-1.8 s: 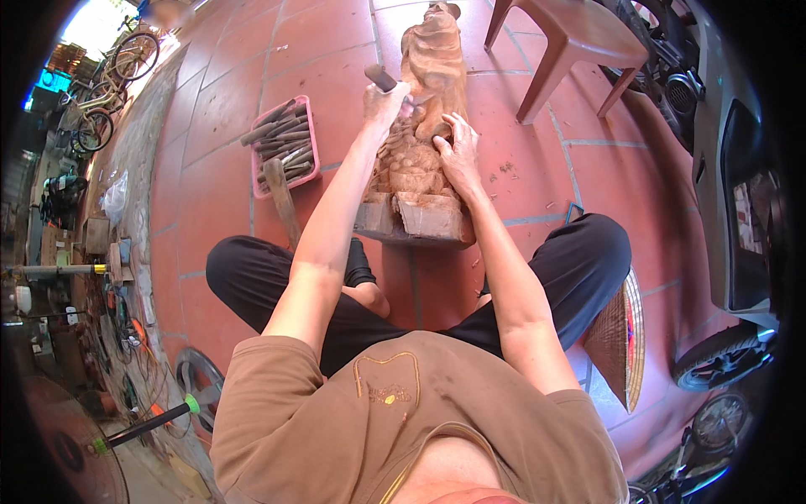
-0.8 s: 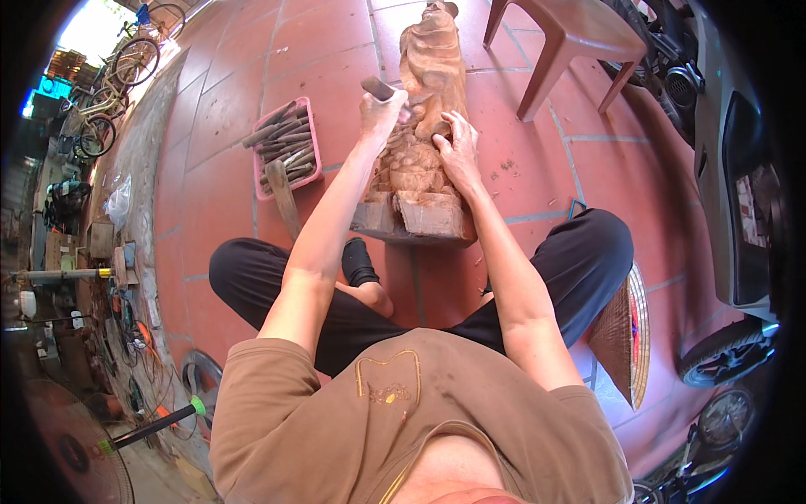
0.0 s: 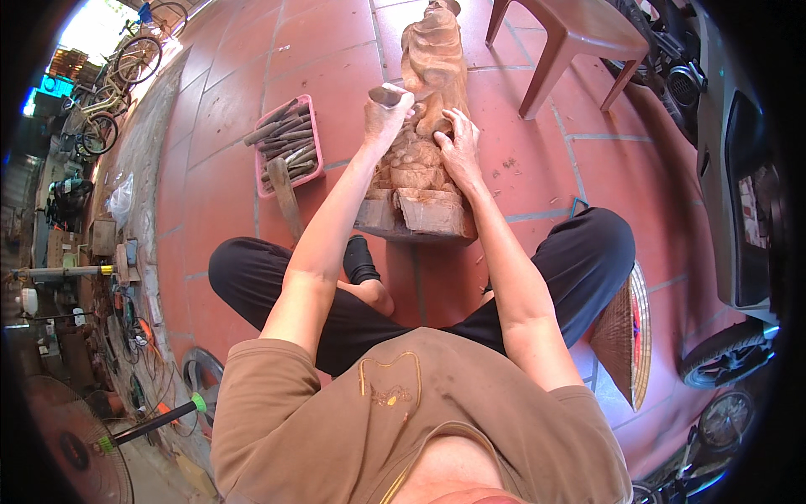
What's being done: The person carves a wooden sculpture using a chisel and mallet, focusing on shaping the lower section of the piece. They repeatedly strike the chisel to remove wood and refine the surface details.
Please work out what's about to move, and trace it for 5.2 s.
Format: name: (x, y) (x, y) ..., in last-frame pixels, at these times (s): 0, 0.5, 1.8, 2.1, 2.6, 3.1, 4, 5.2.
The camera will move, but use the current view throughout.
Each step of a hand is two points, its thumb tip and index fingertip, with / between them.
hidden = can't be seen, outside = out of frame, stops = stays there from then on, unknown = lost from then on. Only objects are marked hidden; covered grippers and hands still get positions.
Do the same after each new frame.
wooden-handled carving chisel: (394, 102) (407, 110) (384, 90) (398, 78) (390, 76) (396, 74) (407, 75) (371, 103)
left hand: (409, 96)/(407, 97) (419, 101)/(416, 103) (401, 84)/(403, 87) (413, 77)/(412, 82) (407, 72)/(406, 79) (410, 69)/(409, 78) (421, 76)/(418, 84) (394, 105)/(393, 111)

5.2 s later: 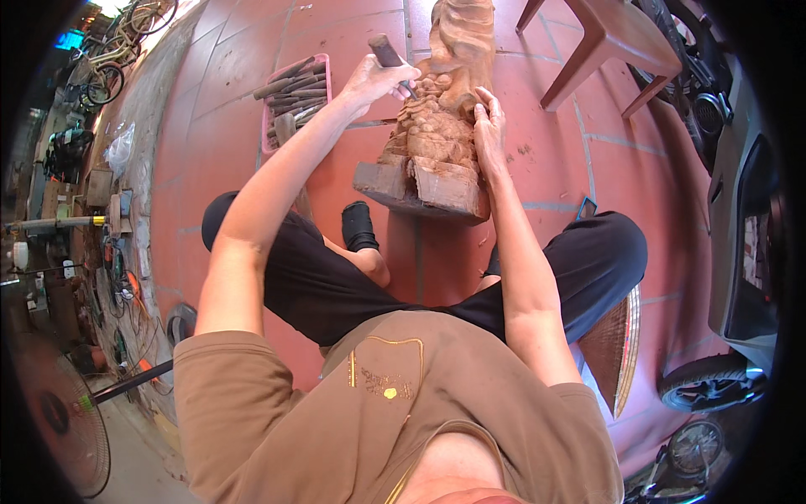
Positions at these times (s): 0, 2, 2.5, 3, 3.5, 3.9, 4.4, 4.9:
wooden-handled carving chisel: (395, 67) (390, 87) (360, 101) (358, 91) (355, 104) (361, 110) (363, 114) (360, 117)
left hand: (420, 72)/(418, 78) (406, 81)/(408, 88) (380, 91)/(385, 95) (376, 81)/(383, 87) (373, 95)/(377, 101) (380, 106)/(383, 112) (381, 113)/(386, 117) (378, 115)/(381, 119)
right hand: (479, 105)/(478, 91) (466, 99)/(462, 95) (467, 98)/(461, 96) (461, 101)/(462, 90) stops

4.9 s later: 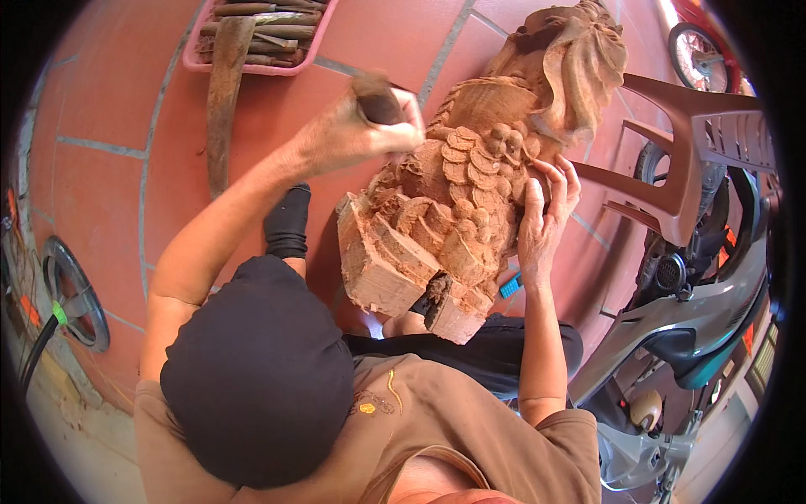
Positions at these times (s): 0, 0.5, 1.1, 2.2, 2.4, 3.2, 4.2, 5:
wooden-handled carving chisel: (384, 112) (370, 121) (389, 118) (440, 164) (432, 139) (465, 181) (330, 90) (738, 318)
left hand: (418, 133)/(416, 137) (405, 135)/(404, 139) (432, 136)/(430, 133) (455, 162)/(474, 153) (461, 151)/(474, 140) (481, 176)/(504, 171) (371, 108)/(361, 103) (691, 311)/(658, 239)
right hand: (532, 183)/(538, 166) (531, 182)/(538, 165) (527, 181)/(534, 166) (536, 188)/(537, 166) (531, 187)/(533, 166) (528, 183)/(530, 164) (532, 200)/(548, 172) (475, 257)/(495, 238)

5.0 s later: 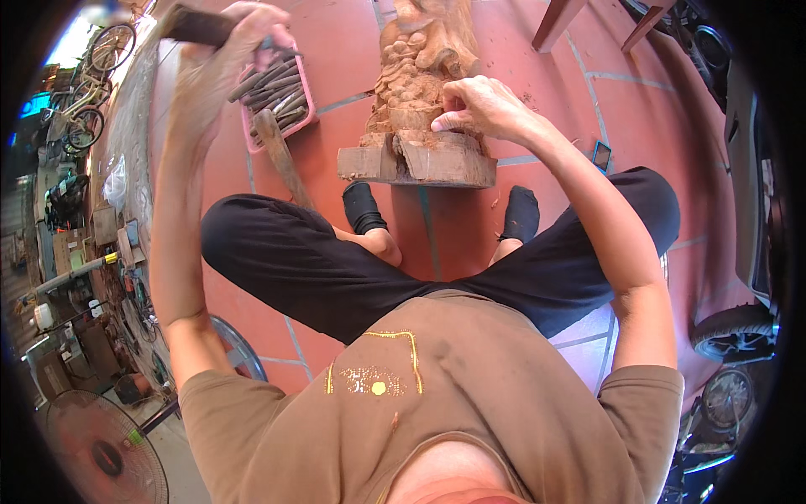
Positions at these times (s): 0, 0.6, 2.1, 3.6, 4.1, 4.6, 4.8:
wooden-handled carving chisel: (227, 33) (319, 29) (311, 42) (307, 38) (311, 35) (294, 38) (292, 39)
left hand: (271, 17)/(286, 21) (355, 23)/(349, 31) (346, 33)/(343, 44) (340, 33)/(342, 42) (346, 32)/(348, 41) (330, 32)/(334, 40) (326, 35)/(330, 42)
right hand: (444, 125)/(457, 107) (471, 98)/(480, 97) (447, 115)/(456, 111) (454, 128)/(480, 140) (466, 129)/(477, 131) (479, 105)/(467, 100) (472, 113)/(457, 109)

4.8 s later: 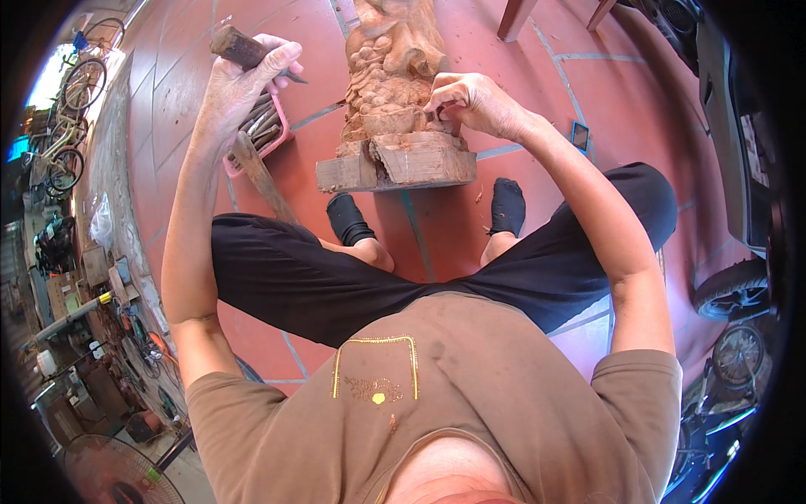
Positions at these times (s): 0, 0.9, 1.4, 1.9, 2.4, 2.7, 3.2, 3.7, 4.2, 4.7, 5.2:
wooden-handled carving chisel: (257, 57) (261, 57) (271, 55) (292, 50) (291, 51) (283, 57) (286, 58) (358, 59) (384, 38) (368, 49) (361, 38)
left hand: (291, 49)/(296, 55) (297, 51)/(301, 58) (308, 50)/(308, 58) (326, 52)/(325, 60) (327, 51)/(327, 58) (318, 56)/(318, 62) (317, 52)/(322, 58) (390, 54)/(386, 56) (405, 41)/(389, 51) (394, 46)/(382, 57) (381, 31)/(378, 48)
right hand: (445, 110)/(430, 108) (429, 104)/(444, 92) (440, 93)/(438, 92) (451, 74)/(459, 80) (421, 107)/(389, 81) (423, 98)/(392, 75) (442, 62)/(432, 46) (433, 70)/(421, 51) stops

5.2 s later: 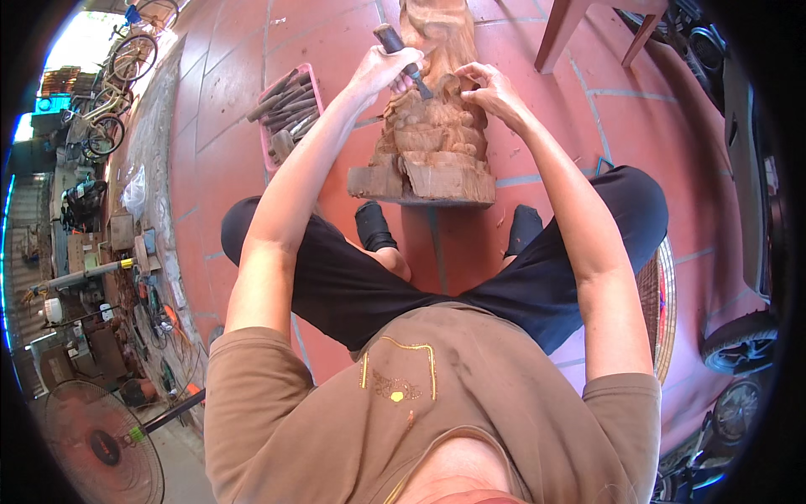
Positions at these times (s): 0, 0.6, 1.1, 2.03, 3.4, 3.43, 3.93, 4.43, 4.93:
wooden-handled carving chisel: (403, 59) (410, 67) (412, 71) (438, 58) (446, 62) (443, 61) (454, 66) (437, 51) (438, 55)
left hand: (421, 54)/(417, 70) (433, 58)/(429, 71) (436, 75)/(430, 75) (455, 63)/(425, 61) (457, 63)/(433, 66) (457, 63)/(434, 66) (471, 67)/(445, 62) (456, 53)/(428, 56) (457, 58)/(431, 60)

